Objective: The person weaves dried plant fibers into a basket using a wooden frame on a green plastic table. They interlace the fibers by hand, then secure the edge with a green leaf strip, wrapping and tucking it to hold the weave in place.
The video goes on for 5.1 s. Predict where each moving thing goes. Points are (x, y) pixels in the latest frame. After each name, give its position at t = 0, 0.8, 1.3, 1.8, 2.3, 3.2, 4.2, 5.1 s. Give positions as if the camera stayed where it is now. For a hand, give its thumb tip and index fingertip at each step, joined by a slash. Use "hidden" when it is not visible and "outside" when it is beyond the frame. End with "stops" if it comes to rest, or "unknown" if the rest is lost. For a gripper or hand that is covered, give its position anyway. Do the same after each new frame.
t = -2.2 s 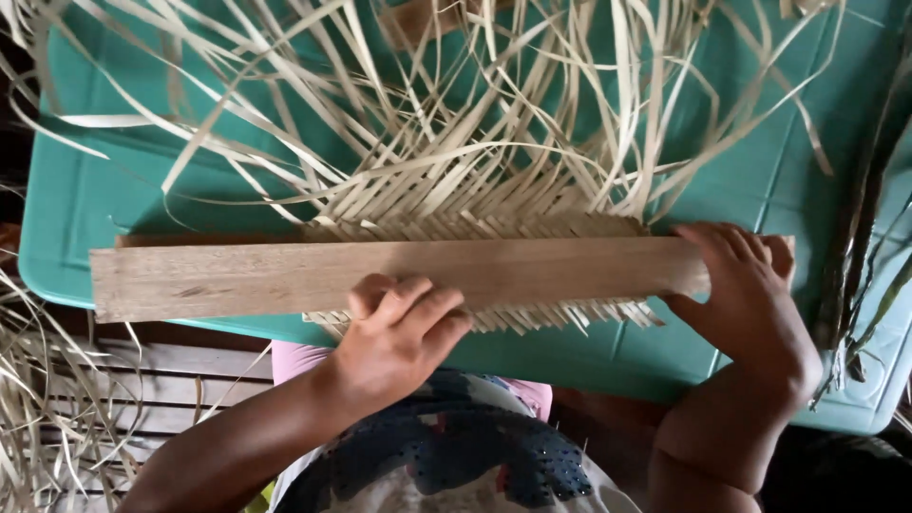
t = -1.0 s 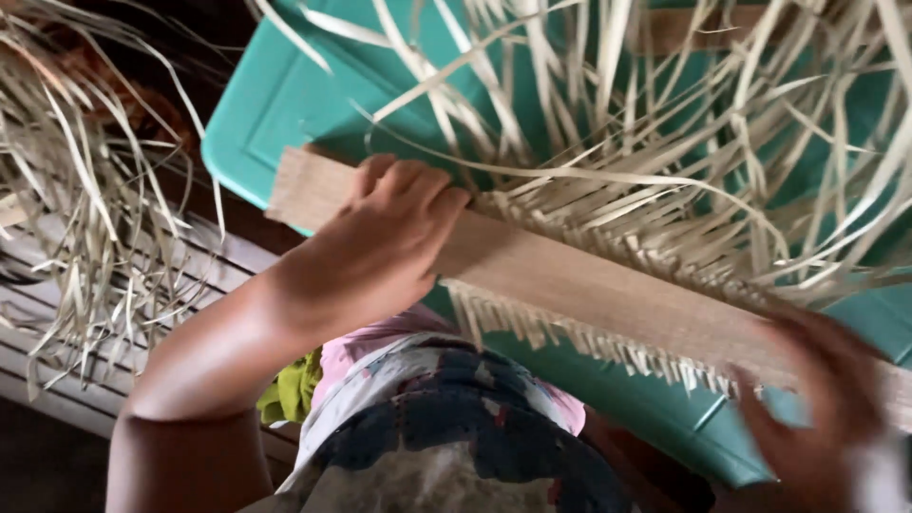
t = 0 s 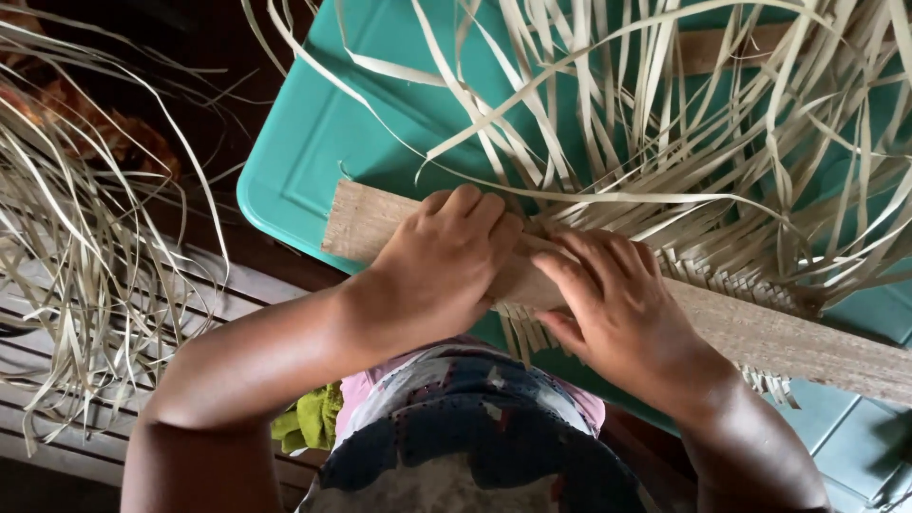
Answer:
flat wooden slat: (656, 304) (668, 307) (698, 322) (706, 325) (713, 334) (745, 349) (780, 366) (677, 318)
green leaf strip: outside outside outside outside outside outside outside (892, 453)
left hand: (494, 277)/(507, 230) (486, 310)/(509, 220) (587, 345)/(623, 256) (779, 376)/(815, 332) (779, 374)/(805, 339) (805, 365)/(875, 335) (895, 499)/(893, 475) (801, 383)/(867, 333)
right hand: (541, 315)/(546, 253) (586, 333)/(577, 286) (825, 397)/(825, 352) (814, 377)/(828, 352) (818, 387)/(840, 351) (901, 388)/outside outside (887, 461)/outside

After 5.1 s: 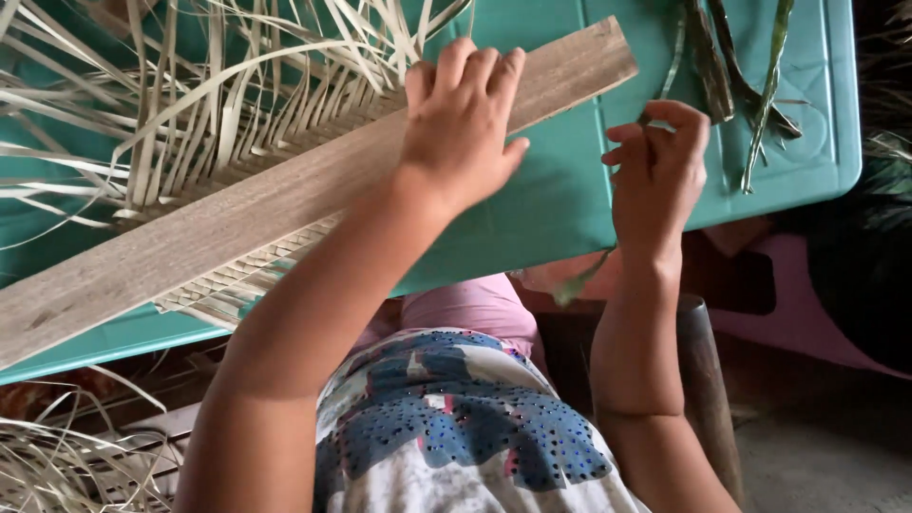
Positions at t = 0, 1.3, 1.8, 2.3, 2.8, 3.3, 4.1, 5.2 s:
flat wooden slat: (314, 188) (318, 174) (301, 184) (283, 193) stops
green leaf strip: (656, 128) (574, 137) (556, 190) (551, 188) (549, 149) (565, 80) (540, 99) (512, 114)
left hand: (530, 141)/(514, 53) (537, 128)/(530, 30) unknown
right hand: (639, 140)/(650, 118) (567, 135)/(683, 46) (551, 222)/(569, 180) (563, 211)/(557, 184) (540, 163)/(538, 151) (561, 86)/(575, 70) (565, 116)/(552, 110) (522, 165)/(535, 135)

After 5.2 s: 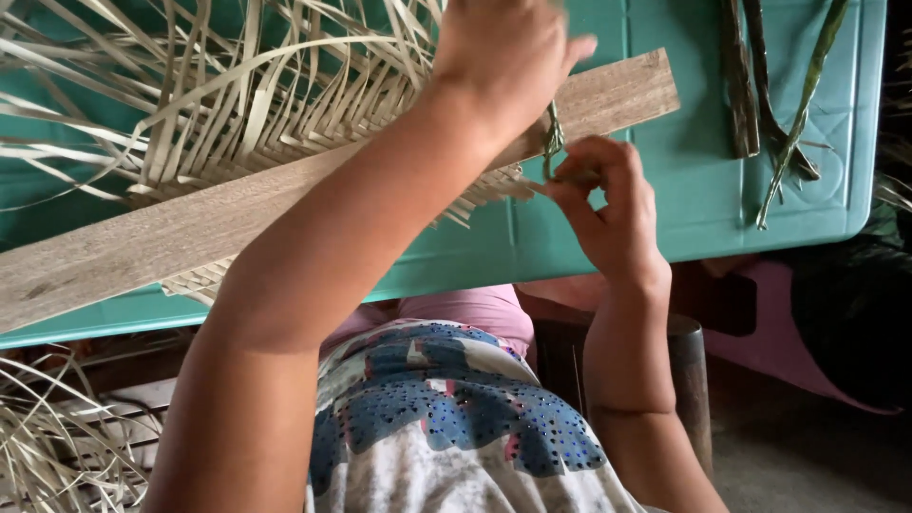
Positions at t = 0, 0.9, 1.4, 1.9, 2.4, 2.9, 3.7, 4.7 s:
green leaf strip: (553, 131) (557, 125) (557, 126) (569, 102) (567, 98) (558, 119) (554, 98) (566, 101)
right hand: (558, 184)/(576, 157) (580, 167)/(554, 155) (587, 171)/(556, 166) (596, 128)/(584, 133) (576, 135)/(553, 130) (566, 143)/(552, 140) (576, 113)/(574, 112) (581, 111)/(616, 100)

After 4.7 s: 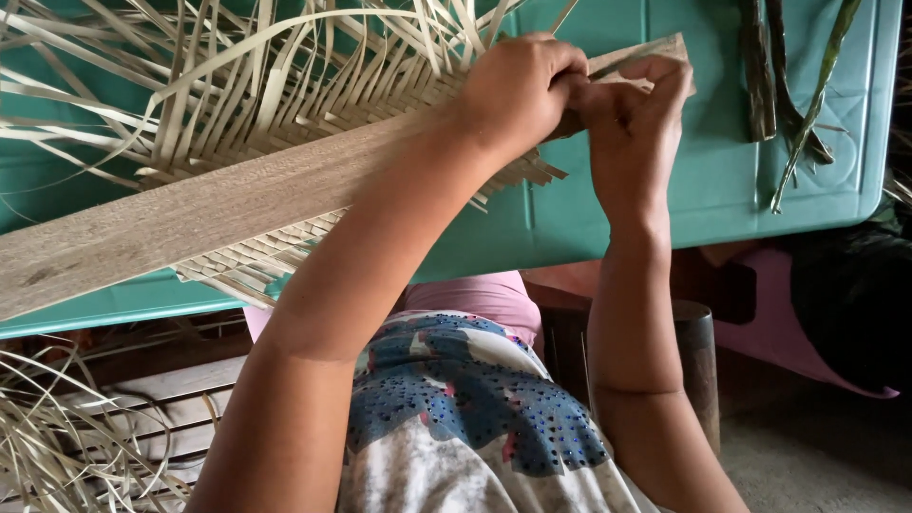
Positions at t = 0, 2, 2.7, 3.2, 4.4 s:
green leaf strip: (577, 86) (580, 94) (576, 88) (574, 91) outside
left hand: (578, 77)/(583, 83) (556, 46)/(556, 57) (557, 52)/(558, 69) (558, 51)/(556, 69) (160, 297)/(93, 191)
right hand: (594, 96)/(630, 84) (577, 133)/(580, 131) (566, 124)/(578, 136) (570, 133)/(580, 139) (245, 283)/(209, 247)

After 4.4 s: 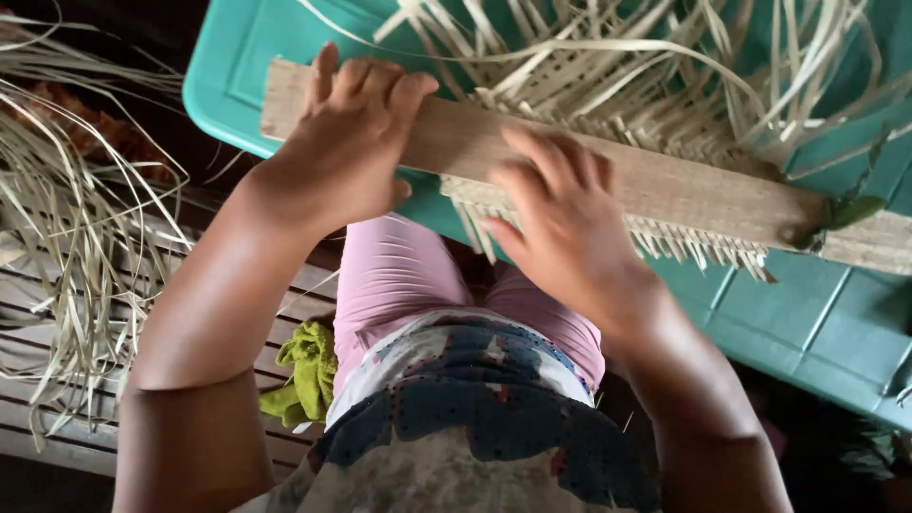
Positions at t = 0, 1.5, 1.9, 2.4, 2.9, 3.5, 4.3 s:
flat wooden slat: (606, 178) (711, 190) (718, 191) (720, 191) (722, 188) (715, 190) (727, 186)
woven dried fiber panel: (627, 114) (737, 113) (729, 126) (727, 131) (729, 129) (712, 133) (728, 130)
left hand: (394, 192)/(426, 79) (556, 278)/(587, 193) (571, 272)/(607, 186) (570, 267)/(632, 217) (584, 273)/(611, 219) (560, 261)/(617, 217) (779, 378)/(775, 367)
right hand: (487, 223)/(502, 181) (606, 264)/(623, 257) (631, 258)/(636, 254) (625, 267)/(637, 260) (611, 257)/(625, 236) (624, 262)/(626, 248) (856, 371)/(880, 374)

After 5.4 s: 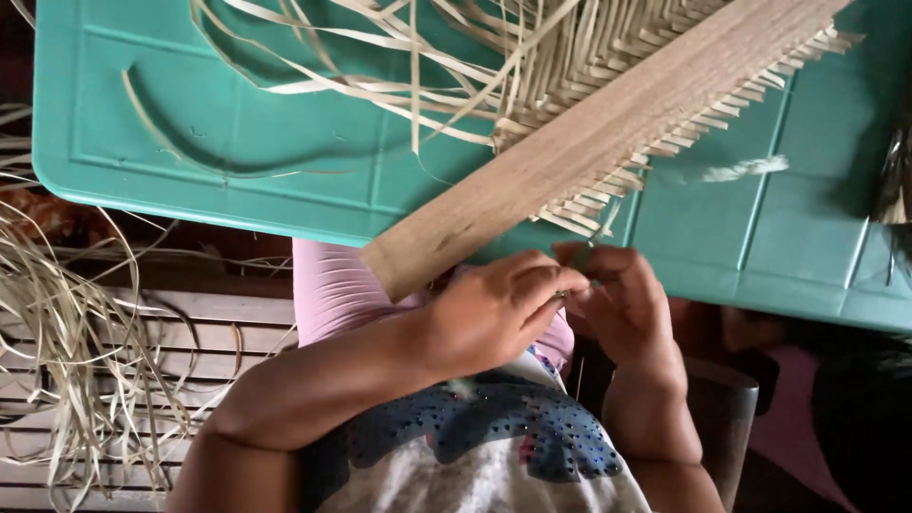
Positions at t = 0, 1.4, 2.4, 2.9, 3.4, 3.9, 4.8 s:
flat wooden slat: (627, 114) (655, 100) (674, 51) (667, 64) (628, 87) (658, 73) (659, 83)
woven dried fiber panel: (613, 50) (638, 24) outside outside outside outside (635, 8)
green leaf strip: (598, 242) (412, 161) (287, 66) (356, 258) (401, 260) (465, 258) (519, 270)
left hand: (568, 298)/(581, 277) (468, 196)/(434, 120) (446, 212)/(433, 223) (355, 283)/(338, 304) (399, 175)/(381, 186) (420, 168)/(419, 167) (439, 171)/(378, 198)
right hand: (571, 295)/(577, 269) (532, 179)/(523, 161) (483, 201)/(486, 189) (497, 214)/(463, 200) (481, 211)/(455, 178) (464, 235)/(464, 205) (537, 239)/(520, 225)

